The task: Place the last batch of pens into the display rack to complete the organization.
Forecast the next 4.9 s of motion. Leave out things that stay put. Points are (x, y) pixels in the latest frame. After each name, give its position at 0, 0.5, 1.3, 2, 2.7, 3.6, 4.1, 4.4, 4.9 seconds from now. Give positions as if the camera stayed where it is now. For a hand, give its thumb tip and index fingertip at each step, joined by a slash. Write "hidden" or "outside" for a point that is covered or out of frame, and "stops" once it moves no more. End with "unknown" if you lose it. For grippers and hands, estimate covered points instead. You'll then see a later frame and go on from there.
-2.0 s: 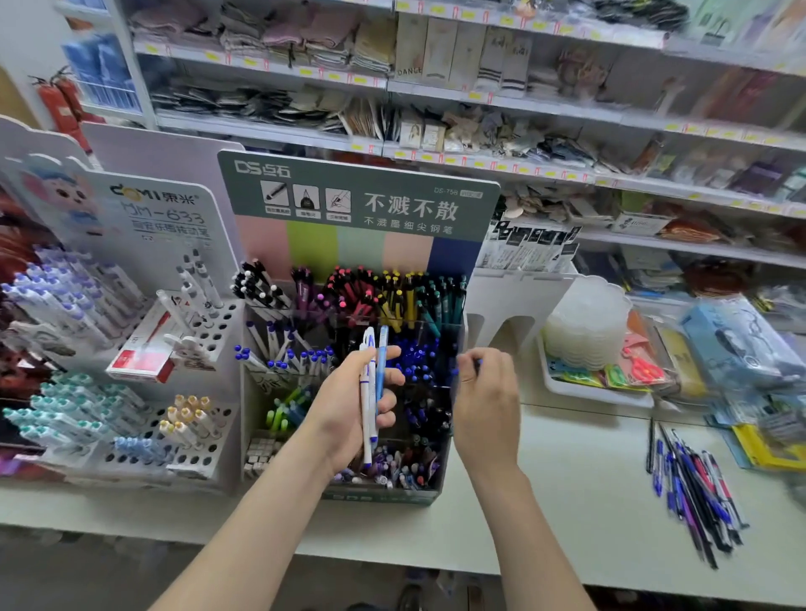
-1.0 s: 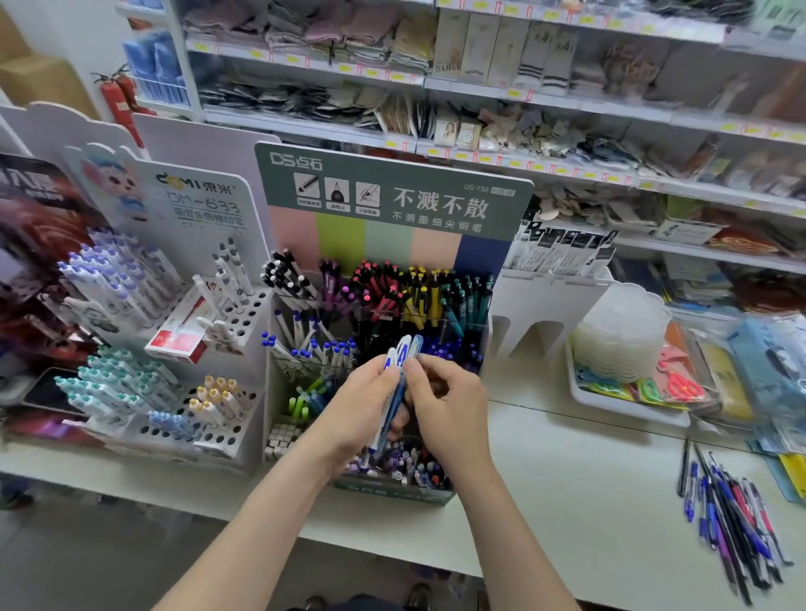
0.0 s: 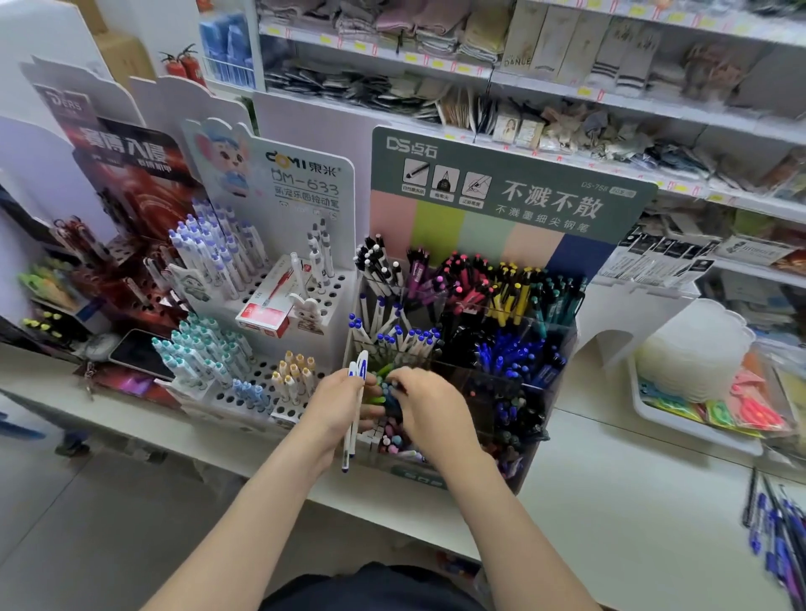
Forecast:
white pens with blue clips: (354, 406) (391, 347) (442, 320) (402, 336) hidden hidden hidden hidden hidden
bunch of blue, purple and black pens: (766, 529) (766, 529) (766, 529) (766, 529) (766, 529) (766, 529) (766, 529) (754, 540) (734, 524)
left hand: (357, 382)/(376, 384) (379, 333)/(400, 329) (393, 331)/(393, 309) (387, 346)/(387, 311) (520, 418)/(520, 418) (774, 548)/(771, 527) (755, 542)/(773, 527) (741, 555)/(751, 551) (699, 518)/(705, 511)
right hand: (397, 389)/(389, 373) (394, 369)/(404, 360) (472, 316)/(463, 312) (421, 323)/(416, 297) (541, 442)/(521, 430) outside (785, 610)/(794, 599) (764, 580)/(769, 565) (717, 540)/(764, 537)

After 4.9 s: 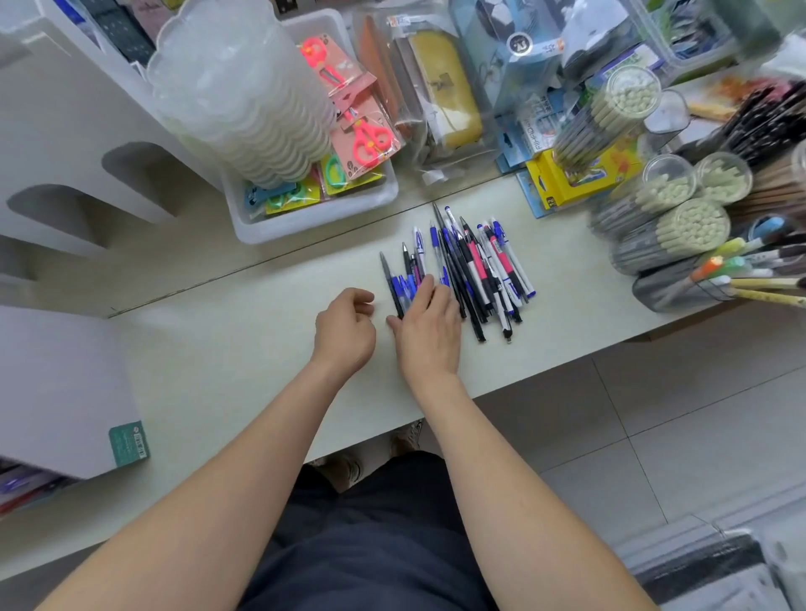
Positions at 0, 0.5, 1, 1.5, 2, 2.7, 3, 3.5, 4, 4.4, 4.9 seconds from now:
bunch of blue, purple and black pens: (409, 287) (385, 288) (360, 308) (224, 318) (6, 382) outside outside outside outside outside outside
left hand: (349, 322)/(368, 301) (350, 332)/(356, 319) (361, 279)/(381, 314) (183, 266)/(232, 284) outside/(25, 357) outside outside outside outside outside outside
right hand: (391, 320)/(434, 284) (398, 325)/(404, 320) (358, 341)/(363, 345) (300, 302)/(268, 345) (97, 358)/(61, 353) outside outside outside outside outside outside

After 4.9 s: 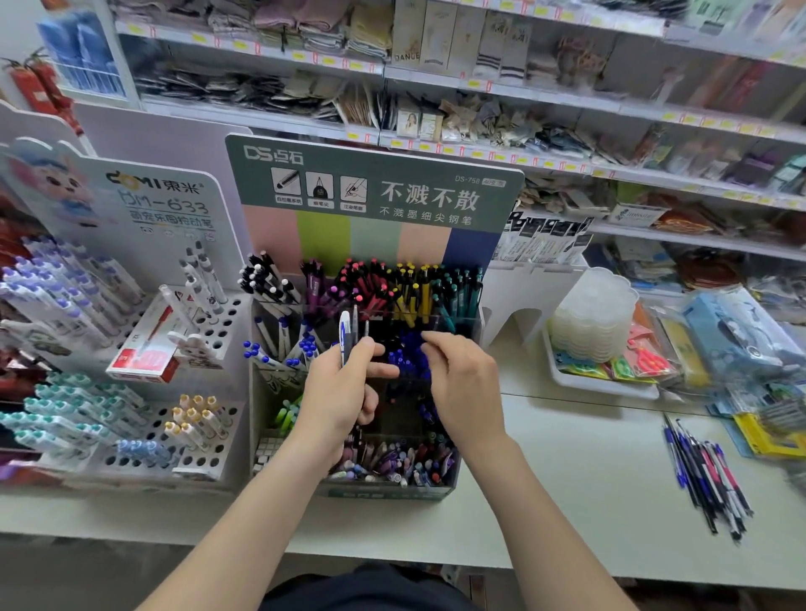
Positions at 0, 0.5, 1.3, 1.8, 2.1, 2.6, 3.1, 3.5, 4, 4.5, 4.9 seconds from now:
bunch of blue, purple and black pens: (353, 346) (374, 373) (380, 375) (335, 382) (311, 357) (318, 353) (339, 353) (360, 347) (345, 339) (368, 374) (337, 334)
slim black pen: hidden (390, 369) (401, 351) (431, 329) (389, 348) hidden hidden hidden hidden hidden hidden
purple pen: hidden (381, 357) (360, 360) (346, 362) hidden hidden hidden hidden hidden (388, 353) (396, 306)
white pen with blue clip: hidden hidden hidden hidden hidden hidden hidden hidden hidden (375, 334) (331, 302)
black pen with blue grip: hidden hidden hidden hidden hidden hidden hidden hidden hidden (361, 395) (342, 366)
left hand: (367, 340)/(381, 349) (378, 360)/(394, 350) (388, 364)/(399, 340) (329, 356)/(370, 360) (330, 362)/(337, 368) (339, 378)/(341, 348) (363, 377)/(355, 346) (399, 364)/(371, 340) (375, 356)/(360, 334) (370, 347)/(389, 352) (337, 317)/(349, 310)
right hand: (432, 347)/(427, 334) (422, 345)/(416, 343) (396, 336)/(382, 346) (429, 350)/(426, 337) (404, 362)/(395, 331) (358, 336)/(357, 316) (380, 383)/(363, 332) (412, 387)/(429, 350) (418, 366)/(411, 335) (389, 333)/(378, 335) (407, 295)/(404, 280)

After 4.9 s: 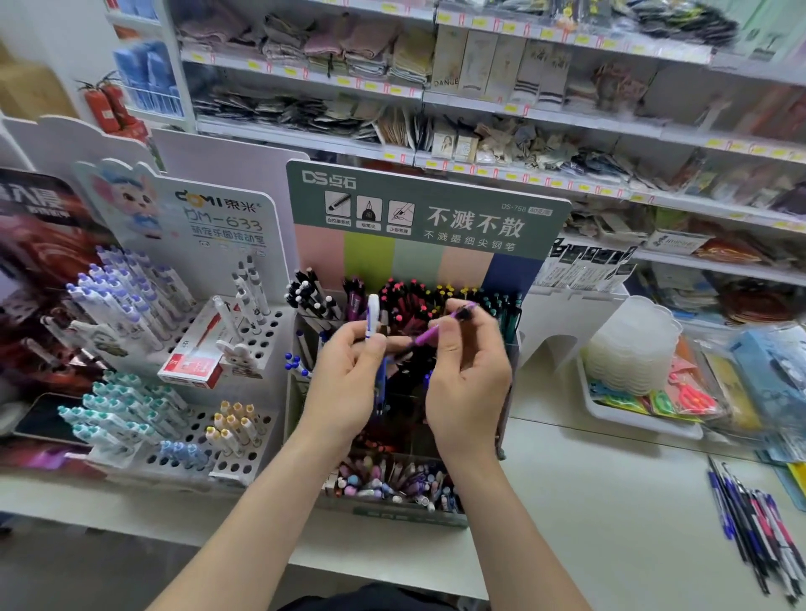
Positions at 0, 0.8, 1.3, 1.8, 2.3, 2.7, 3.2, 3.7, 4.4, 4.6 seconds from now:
bunch of blue, purple and black pens: (377, 353) (328, 346) hidden hidden hidden hidden hidden hidden hidden hidden
purple pen: (438, 329) (360, 300) hidden hidden hidden hidden hidden hidden hidden hidden
white pen with blue clip: (373, 321) (326, 313) (392, 306) hidden hidden hidden hidden hidden hidden hidden
black pen with blue grip: (380, 384) (328, 378) (324, 346) (325, 389) (393, 355) (512, 389) hidden hidden hidden hidden
bunch of black, white and blue pens: (744, 523) (744, 523) (744, 523) (744, 523) (744, 523) (744, 523) (744, 523) (744, 523) (744, 523) (725, 495)
left hand: (378, 335)/(389, 329) (332, 325)/(339, 320) (313, 340)/(329, 339) (313, 358)/(320, 341) (347, 350)/(345, 347) (437, 402)/(446, 379) (473, 428)/(485, 413) (632, 492)/(645, 500) (732, 528)/(723, 501) (719, 501)/(709, 480)
right hand: (450, 319)/(447, 304) (371, 295)/(372, 288) (405, 303)/(395, 296) (375, 343)/(365, 328) (417, 357)/(408, 349) (518, 380)/(515, 381) (538, 430)/(525, 399) (641, 515)/(625, 504) (745, 558)/(763, 522) (733, 556)/(745, 516)

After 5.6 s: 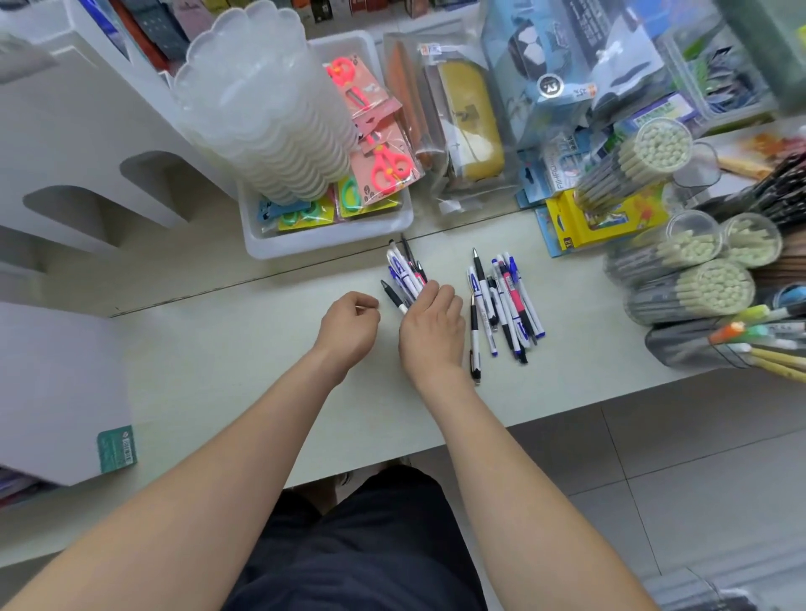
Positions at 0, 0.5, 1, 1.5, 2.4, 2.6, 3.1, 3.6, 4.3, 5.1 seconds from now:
bunch of black, white and blue pens: (407, 280) (407, 285) (346, 319) (371, 290) (246, 347) (208, 339) outside outside outside outside
left hand: (368, 313)/(378, 305) (381, 327)/(386, 326) (310, 275)/(336, 265) (272, 295)/(310, 294) (237, 299)/(266, 315) (193, 312)/(227, 319) outside outside outside outside
right hand: (427, 322)/(433, 302) (432, 319)/(438, 304) (347, 362)/(362, 351) (346, 290)/(359, 304) (271, 344)/(258, 309) (278, 337)/(233, 328) (6, 421)/outside outside outside outside

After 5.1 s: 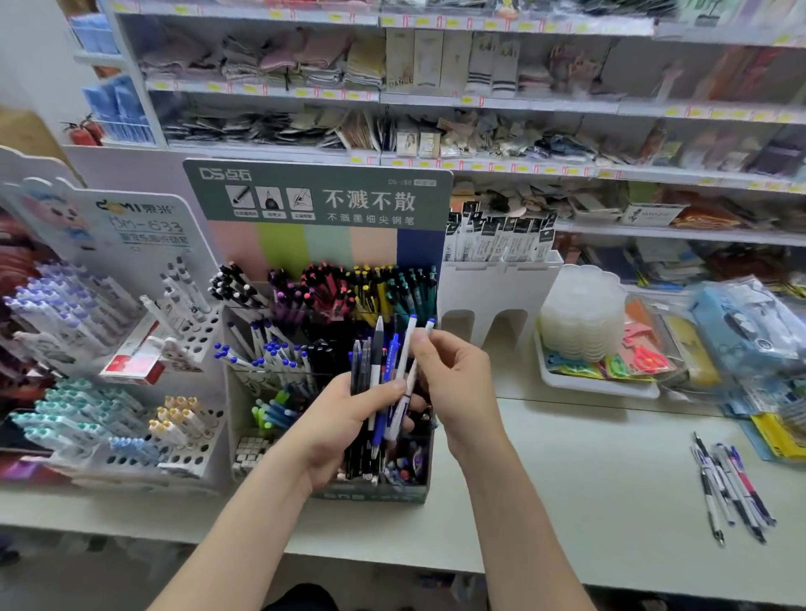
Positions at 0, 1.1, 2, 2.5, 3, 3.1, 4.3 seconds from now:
bunch of black, white and blue pens: (374, 397) (224, 331) (259, 387) (265, 385) (283, 399) (280, 402) (317, 394)
white pens with blue tips: (408, 382) (276, 338) hidden hidden hidden hidden hidden
blue retractable pen: (385, 393) (238, 325) (294, 377) (371, 328) (365, 350) hidden hidden
left hand: (403, 380)/(413, 382) (252, 309)/(255, 319) (287, 362)/(300, 368) (282, 357)/(297, 354) (304, 373)/(327, 373) (306, 378)/(326, 385) (340, 372)/(346, 374)
right hand: (417, 334)/(402, 350) (283, 344)/(275, 328) (307, 330)/(302, 356) (372, 322)/(372, 311) (355, 333)/(350, 327) (329, 329)/(319, 337) (391, 360)/(380, 347)

